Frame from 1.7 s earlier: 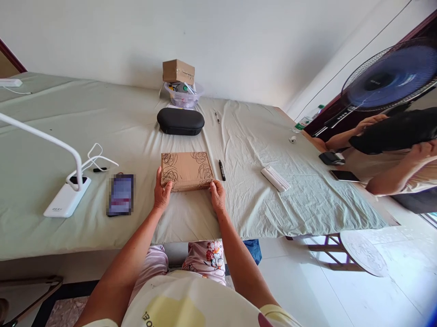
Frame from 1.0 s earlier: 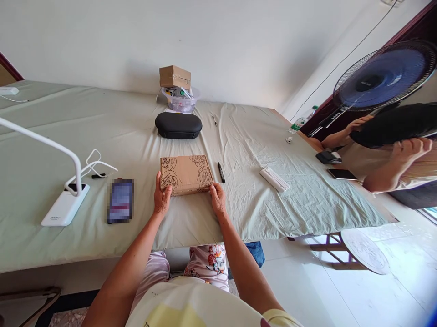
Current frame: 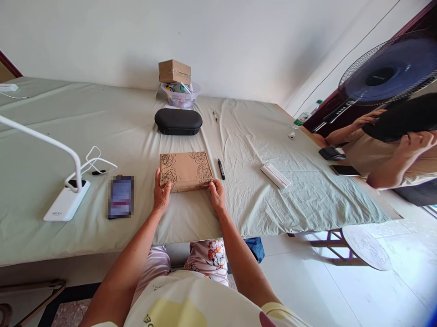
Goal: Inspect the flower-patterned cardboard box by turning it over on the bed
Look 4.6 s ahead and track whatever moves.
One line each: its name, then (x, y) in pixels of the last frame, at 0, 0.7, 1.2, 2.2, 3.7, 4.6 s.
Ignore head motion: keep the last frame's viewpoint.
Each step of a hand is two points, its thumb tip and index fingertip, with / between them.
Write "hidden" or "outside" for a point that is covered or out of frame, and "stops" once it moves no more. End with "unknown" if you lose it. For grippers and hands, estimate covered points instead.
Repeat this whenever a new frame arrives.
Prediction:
left hand: (168, 181)/(157, 167) (168, 181)/(157, 167) (168, 182)/(160, 169) (168, 183)/(164, 173) (171, 183)/(159, 174) (175, 188)/(165, 175)
right hand: (210, 181)/(208, 183) (210, 181)/(208, 183) (210, 182)/(208, 183) (210, 183)/(208, 183) (205, 180)/(205, 176) (217, 181)/(218, 175)

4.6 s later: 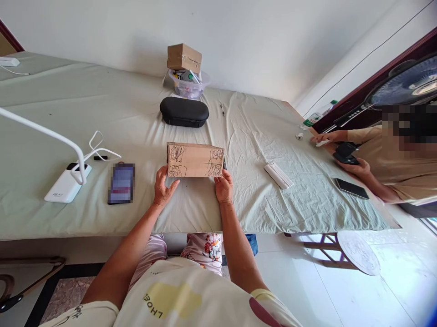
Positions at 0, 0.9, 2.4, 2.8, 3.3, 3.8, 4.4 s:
flower-patterned cardboard box: (195, 161) (189, 155) (197, 157) (189, 156) (193, 156) (192, 157) (177, 158)
left hand: (177, 180)/(168, 166) (173, 175)/(163, 165) (191, 172)/(192, 160) (193, 173)/(189, 158) (193, 176)/(191, 162) (191, 172)/(185, 156) (186, 168)/(191, 154)
right hand: (220, 176)/(221, 170) (203, 180)/(209, 167) (208, 178)/(205, 177) (199, 183)/(198, 177) (198, 183)/(197, 180) (197, 184)/(193, 184) (211, 177)/(212, 169)

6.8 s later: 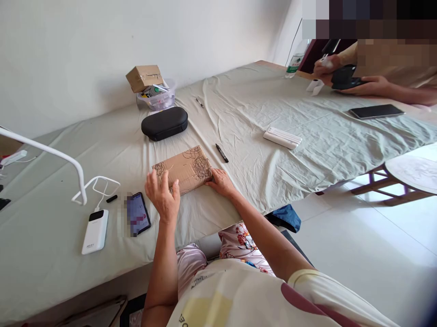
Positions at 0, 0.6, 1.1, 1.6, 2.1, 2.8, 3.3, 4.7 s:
left hand: (177, 180)/(168, 171) (178, 183)/(165, 173) (178, 182)/(165, 173) (179, 183)/(165, 173) (177, 184)/(165, 173) (169, 181)/(165, 172) (175, 182)/(168, 170) (185, 192)/(175, 183)
right hand: (205, 182)/(205, 167) (206, 182)/(204, 167) (205, 178)/(208, 163) (188, 183)/(185, 170) (173, 196)/(170, 180) (204, 176)/(200, 167) (190, 195)/(182, 189) (188, 190)/(183, 189)

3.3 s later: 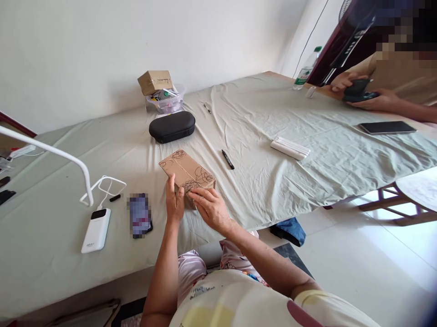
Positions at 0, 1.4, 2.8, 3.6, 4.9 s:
left hand: (180, 185)/(173, 173) (190, 196)/(180, 186) (185, 188)/(170, 180) (185, 188)/(176, 182) (181, 190)/(172, 185)
right hand: (195, 200)/(187, 194) (193, 195)/(188, 193) (207, 172)/(208, 169) (209, 172)/(209, 162) (209, 171)/(206, 165)

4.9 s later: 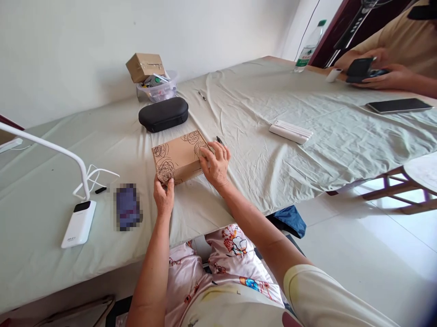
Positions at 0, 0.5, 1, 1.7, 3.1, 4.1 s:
flower-patterned cardboard box: (182, 157) (183, 154) (180, 156) (170, 160) (173, 158) (169, 159)
right hand: (201, 156)/(198, 149) (178, 178)/(170, 169) (206, 152)/(204, 146) (190, 170)/(187, 169) (202, 154)/(200, 154) (196, 157)/(196, 159)

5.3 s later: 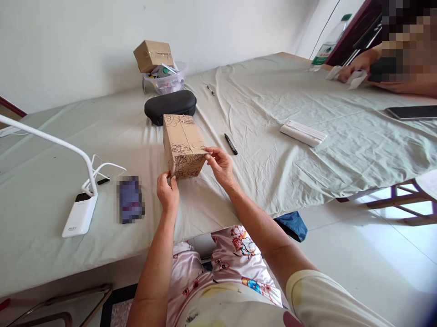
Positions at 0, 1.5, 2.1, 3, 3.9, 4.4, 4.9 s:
flower-patterned cardboard box: (184, 145) (182, 148) (171, 147) (176, 149) (177, 150) (184, 150) (184, 150)
left hand: (171, 177)/(170, 172) (176, 178)/(178, 180) (170, 173)/(173, 175) (190, 179)/(151, 165) (186, 178)/(151, 165) (185, 180)/(156, 163) (171, 177)/(162, 160)
right hand: (206, 154)/(204, 149) (202, 160)/(200, 150) (193, 166)/(194, 160) (185, 184)/(192, 185) (187, 180)/(196, 177) (216, 154)/(216, 150) (214, 157)/(214, 154)

